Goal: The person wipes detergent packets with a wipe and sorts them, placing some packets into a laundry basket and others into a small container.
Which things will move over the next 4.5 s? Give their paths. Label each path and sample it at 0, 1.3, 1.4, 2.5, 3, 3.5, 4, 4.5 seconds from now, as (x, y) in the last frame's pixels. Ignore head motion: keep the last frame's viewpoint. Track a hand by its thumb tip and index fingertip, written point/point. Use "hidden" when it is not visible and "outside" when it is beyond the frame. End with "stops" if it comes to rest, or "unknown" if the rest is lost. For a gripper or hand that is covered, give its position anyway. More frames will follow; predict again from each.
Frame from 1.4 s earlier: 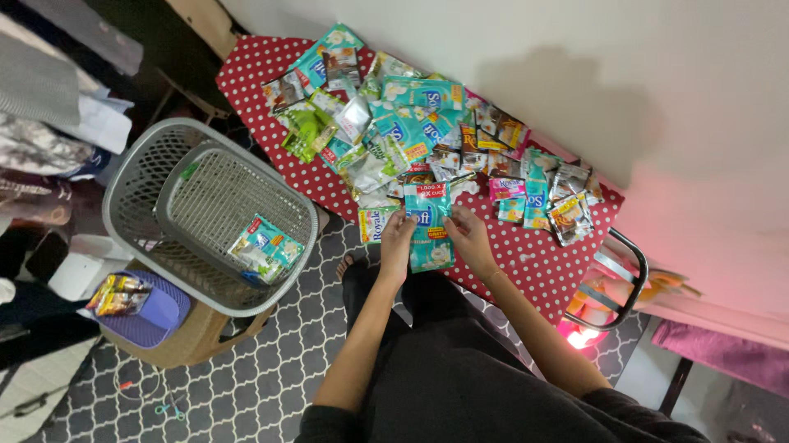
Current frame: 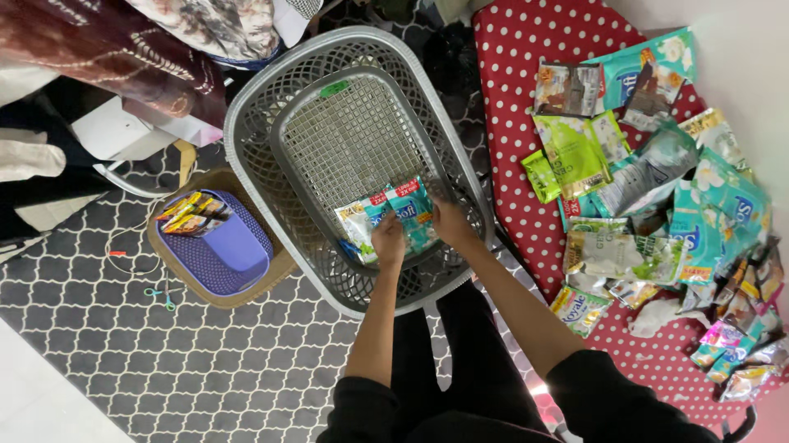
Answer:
wide teal Soft detergent packet: (413, 214) (427, 194) stops
green and white Royale sachet: (579, 309) (579, 309) (579, 309) (622, 328) (628, 329) (625, 332) (628, 326) (626, 321)
crumpled white wipe: (660, 316) (660, 316) (660, 316) (652, 292) (694, 334) (644, 298) (632, 332) (633, 313)
left hand: (397, 219)/(394, 210) (484, 254)/(489, 245) (537, 288)/(545, 275) (671, 326)/(672, 320) (714, 379)/(731, 376) (660, 325)/(672, 318) (669, 356)/(667, 347) (635, 344)/(680, 344)
right hand: (436, 207)/(429, 196) (534, 276)/(525, 263) (579, 304)/(572, 290) (648, 377)/(687, 361) (654, 377)/(695, 364) (654, 379)/(693, 365) (655, 375)/(694, 362) (652, 372)/(689, 358)

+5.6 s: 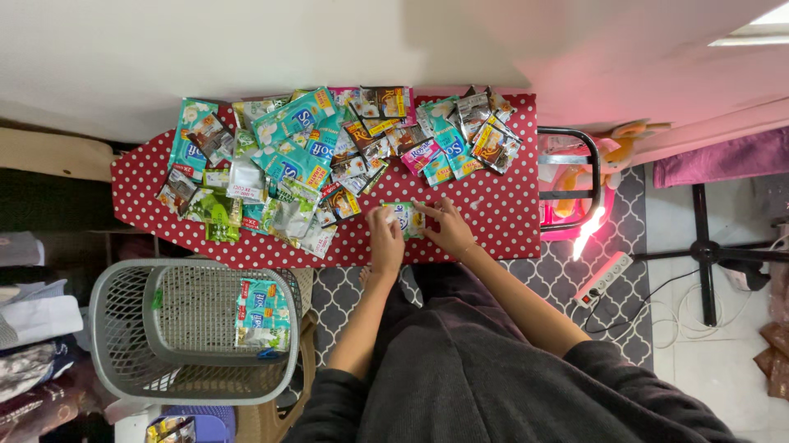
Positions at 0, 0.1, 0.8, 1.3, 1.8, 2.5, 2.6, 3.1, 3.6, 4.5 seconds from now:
green and white Royale sachet: (404, 220) (399, 220) (403, 219) (399, 205) (390, 207) (394, 206) (404, 219) (395, 230) (402, 220) (335, 284)
crumpled white wipe: (390, 217) (390, 218) (389, 226) (368, 223) (411, 216) (410, 208) (405, 192) (377, 226) (373, 218) (381, 236)
left hand: (395, 221)/(389, 207) (423, 229)/(424, 221) (397, 242)/(397, 224) (367, 242)/(365, 232) (399, 239)/(409, 219) (393, 229)/(409, 207) (390, 222)/(398, 197) (388, 256)/(388, 230) (374, 238)/(370, 222) (334, 273)/(335, 267)
right hand: (422, 235)/(414, 203) (424, 229)/(414, 202) (417, 234)/(419, 199) (420, 219)/(421, 212) (411, 232)/(416, 203) (413, 231)/(419, 200) (413, 232)/(416, 202) (410, 233)/(412, 210) (421, 210)/(425, 209) (357, 281)/(348, 267)

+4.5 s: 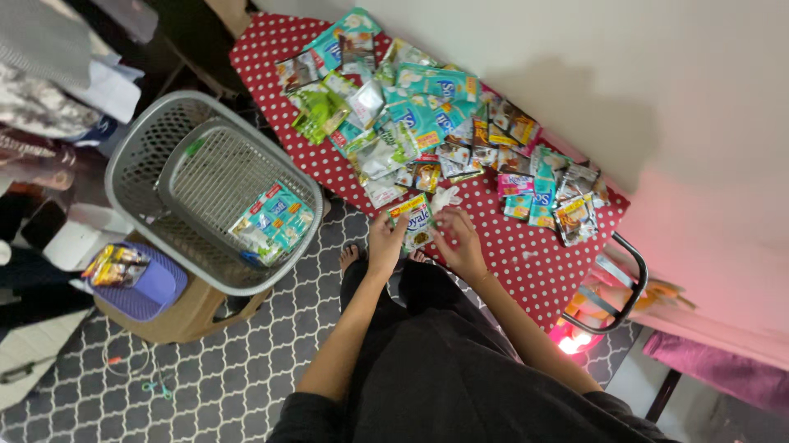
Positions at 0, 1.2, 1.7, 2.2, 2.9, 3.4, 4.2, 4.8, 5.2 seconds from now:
green and white Royale sachet: (413, 221) (163, 322) (152, 309) (163, 303) (149, 299) (144, 293) stops
crumpled white wipe: (445, 198) (445, 198) (445, 198) (445, 198) (445, 198) (445, 198) (445, 198) (440, 226) (436, 228)
pink Royale sachet: (515, 186) (515, 186) (515, 186) (515, 186) (515, 186) (515, 186) (515, 186) (498, 214) (478, 230)
left hand: (408, 215)/(408, 212) (100, 355)/(101, 352) (111, 322)/(114, 321) (120, 326)/(116, 315) (106, 317)/(103, 310) (151, 312)/(149, 303) (406, 254)/(415, 241) (438, 248)/(448, 236) (432, 250)/(448, 236)
right hand: (432, 231)/(435, 215) (129, 332)/(116, 327) (157, 320)/(151, 293) (165, 320)/(174, 292) (157, 319)/(164, 296) (162, 291)/(158, 290) (449, 249)/(451, 236) (483, 229)/(525, 212) (461, 242)/(497, 219)

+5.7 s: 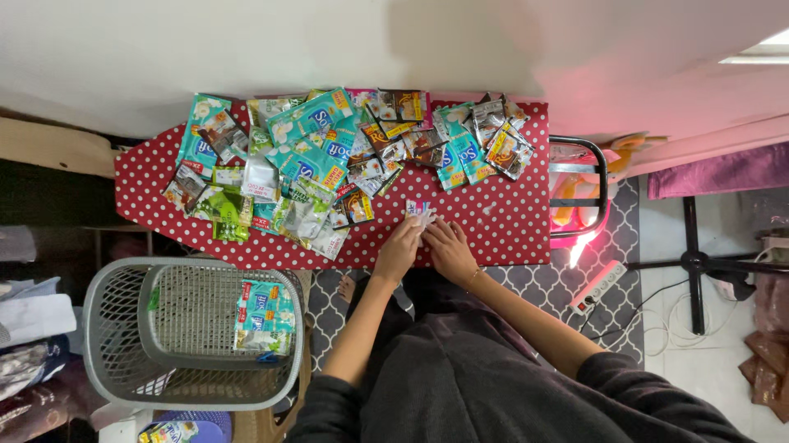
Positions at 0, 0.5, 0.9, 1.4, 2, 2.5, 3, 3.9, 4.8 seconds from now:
crumpled white wipe: (419, 219) (417, 205) (405, 233) (385, 224) (417, 213) (417, 217) (383, 204) (404, 215) (404, 215)
pink Royale sachet: (419, 213) (423, 214) (408, 216) (403, 212) (419, 226) (407, 221) (430, 217) (321, 285) outside
left hand: (417, 235)/(420, 227) (404, 227)/(417, 206) (400, 252)/(407, 238) (382, 238)/(378, 222) (411, 228)/(419, 212) (412, 240)/(419, 221) (387, 225)/(382, 203) (313, 290)/(308, 288) outside
right hand: (434, 249)/(422, 229) (436, 248)/(420, 226) (425, 239)/(418, 222) (411, 230)/(409, 220) (428, 224)/(426, 224) (425, 224)/(424, 224) (447, 216)/(448, 216) (347, 261)/(345, 253) outside

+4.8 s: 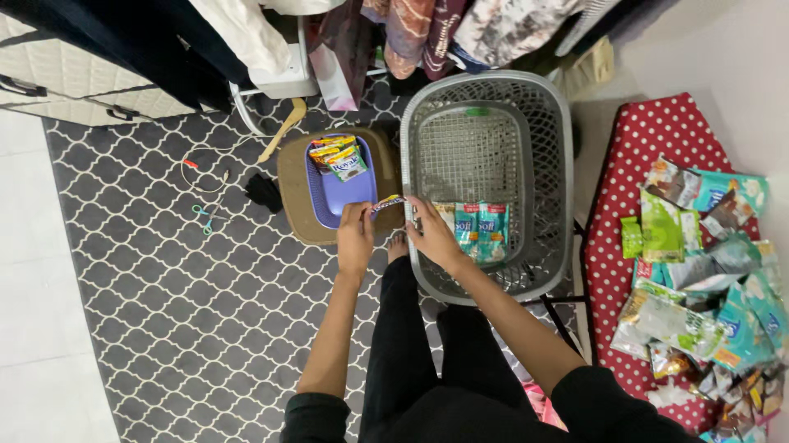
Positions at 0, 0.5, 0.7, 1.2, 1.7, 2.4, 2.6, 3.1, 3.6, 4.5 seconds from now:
pink Royale sachet: (387, 203) (337, 165) (335, 161) (342, 179) (342, 177) (354, 174) (349, 169) (352, 177) (350, 166) (398, 174)
left hand: (368, 211)/(368, 203) (319, 165)/(321, 161) (320, 158)/(323, 151) (321, 159)/(321, 150) (329, 157)/(327, 152) (344, 177)/(341, 167) (336, 170)/(335, 161) (338, 167)/(335, 155) (339, 157)/(334, 153) (594, 271)/(590, 269)
right hand: (406, 224)/(409, 194) (353, 193)/(349, 178) (352, 194)/(347, 176) (352, 196)/(342, 172) (354, 202)/(341, 178) (361, 176)/(360, 168) (361, 170)/(356, 159) (359, 165)/(358, 151) (352, 163)/(353, 155) (624, 301)/(629, 296)

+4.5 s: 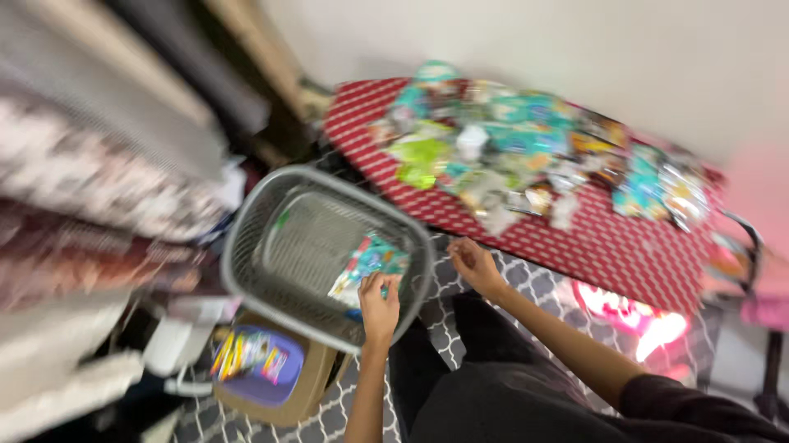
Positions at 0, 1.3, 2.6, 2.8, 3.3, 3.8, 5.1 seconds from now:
crumpled white wipe: (565, 210) (563, 227) (555, 203) (592, 247) (583, 248) (545, 220) (592, 247)
narrow teal So Soft packet: (629, 194) (632, 225) (600, 233) (585, 224) (589, 226) (603, 232) (590, 226)
left hand: (397, 279)/(396, 280) (557, 239)/(562, 232) (554, 226)/(559, 207) (580, 267)/(594, 251) (558, 260)/(582, 241) (541, 233)/(543, 222) (564, 262)/(587, 247)
right hand: (452, 255)/(451, 249) (578, 269)/(579, 245) (577, 265)/(600, 236) (578, 267)/(597, 237) (576, 264)/(599, 236) (587, 259)/(601, 246) (585, 267)/(598, 237)

